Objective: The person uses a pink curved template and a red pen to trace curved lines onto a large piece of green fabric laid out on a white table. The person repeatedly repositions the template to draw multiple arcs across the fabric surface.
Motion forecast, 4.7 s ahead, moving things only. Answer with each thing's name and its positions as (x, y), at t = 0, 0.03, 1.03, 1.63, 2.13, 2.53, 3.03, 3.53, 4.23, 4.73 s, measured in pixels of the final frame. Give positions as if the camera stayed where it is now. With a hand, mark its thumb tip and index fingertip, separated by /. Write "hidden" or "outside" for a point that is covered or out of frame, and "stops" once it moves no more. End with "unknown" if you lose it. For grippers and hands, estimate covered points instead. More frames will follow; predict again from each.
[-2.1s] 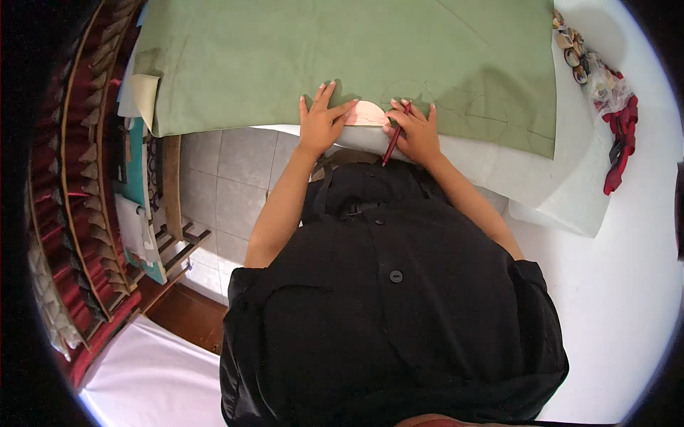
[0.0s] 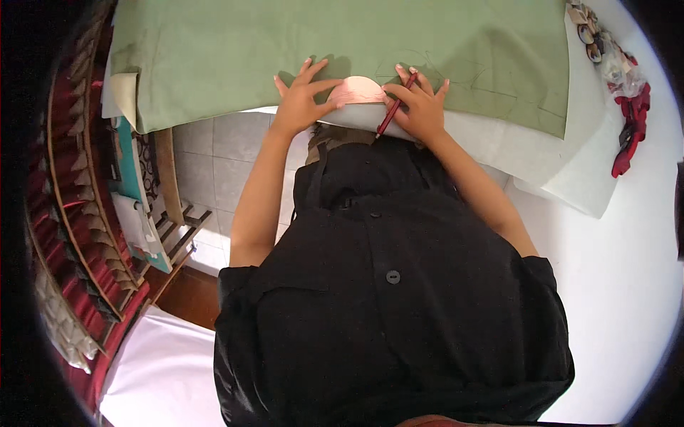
red pen: (395, 107) (395, 106) (395, 106) (398, 98) (397, 101) (407, 99) (400, 101) stops
left hand: (339, 98)/(340, 79) (337, 101)/(340, 82) (334, 95)/(339, 84) (356, 105)/(368, 93) (358, 113)/(373, 93) (335, 97)/(362, 92) (336, 92)/(354, 89) (335, 93)/(358, 86) (334, 103)/(358, 90) (335, 106)/(359, 90)
right hand: (386, 100)/(387, 88) (386, 100)/(387, 88) (387, 101)/(387, 90) (388, 96)/(390, 77) (388, 94)/(391, 75) (397, 89)/(396, 75) (387, 98)/(391, 78) (385, 100)/(388, 82) stops

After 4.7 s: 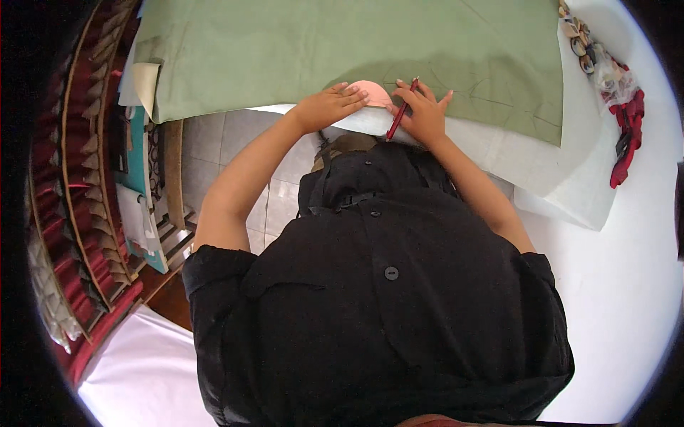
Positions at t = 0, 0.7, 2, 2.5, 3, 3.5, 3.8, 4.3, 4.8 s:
red pen: (402, 110) (410, 108) (398, 78) (397, 83) (401, 86) (414, 98) (422, 110) (425, 119) (425, 121)
left hand: (344, 112)/(367, 98) (372, 121)/(383, 99) (376, 126)/(380, 97) (376, 125)/(378, 98) (374, 123)/(376, 98) (372, 122)/(378, 97) stops
right hand: (391, 108)/(395, 94) (397, 100)/(401, 87) (374, 80)/(378, 82) (376, 85)/(379, 82) (379, 88)/(380, 84) (391, 95)/(394, 92) (398, 107)/(402, 103) (402, 115)/(406, 111) (402, 117)/(407, 113)

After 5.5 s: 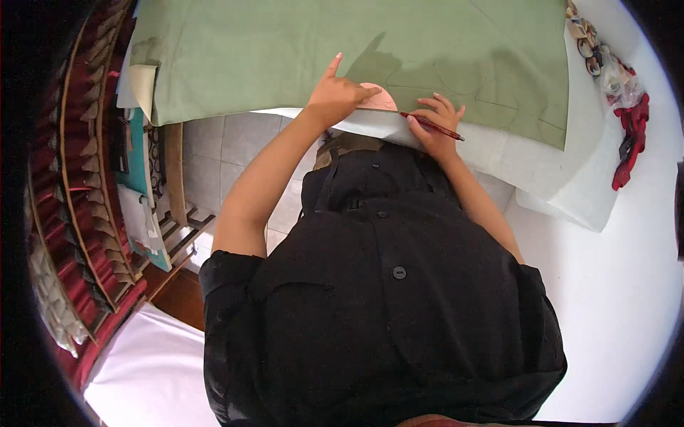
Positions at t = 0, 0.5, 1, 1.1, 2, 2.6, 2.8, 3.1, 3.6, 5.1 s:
red pen: (432, 125) (398, 129) (370, 134) (367, 130) (390, 132) (421, 136) (427, 138) (428, 134) (424, 109) (370, 80)
left hand: (359, 97)/(377, 90) (364, 96)/(372, 38) (366, 99)/(377, 44) (366, 98)/(377, 45) (364, 95)/(385, 50) unknown
right hand: (410, 121)/(414, 117) (378, 125)/(379, 116) (351, 127)/(353, 118) (348, 123)/(350, 115) (370, 123)/(372, 115) (400, 124)/(404, 121) (405, 124)/(408, 121) (406, 125)/(410, 121) (398, 101)/(403, 99) (351, 98)/(354, 94)

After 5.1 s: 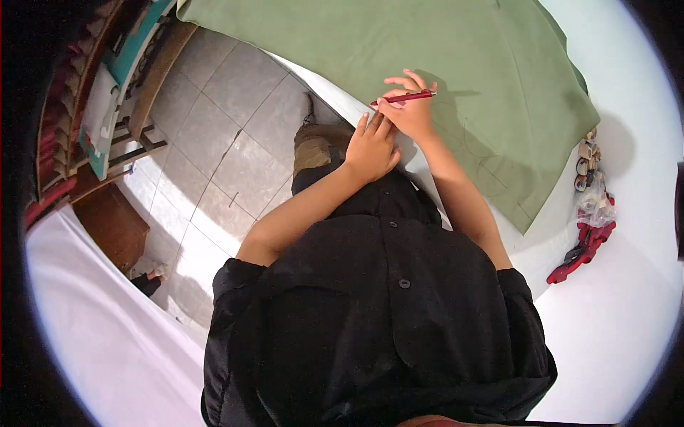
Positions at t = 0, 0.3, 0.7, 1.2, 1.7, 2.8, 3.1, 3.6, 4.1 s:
pink semicircular template: hidden hidden hidden (391, 114) (392, 114) (392, 113) (395, 94) (406, 82) (410, 90)
red pen: (404, 98) (404, 98) (403, 94) (414, 91) (437, 99) (434, 149) stops
left hand: (397, 150)/(394, 122) (398, 149)/(395, 123) (401, 149)/(396, 121) (395, 146)/(391, 116) (392, 142)/(390, 112) (388, 119)/(382, 95) (383, 96)/(379, 90) (391, 80)/(404, 76) (397, 95)/(410, 81)
right hand: (378, 103)/(383, 102) (379, 103)/(384, 101) (379, 102)/(386, 100) (388, 97)/(394, 96) (411, 100)/(417, 99) (430, 137)/(441, 124) (431, 137)/(441, 125) stops

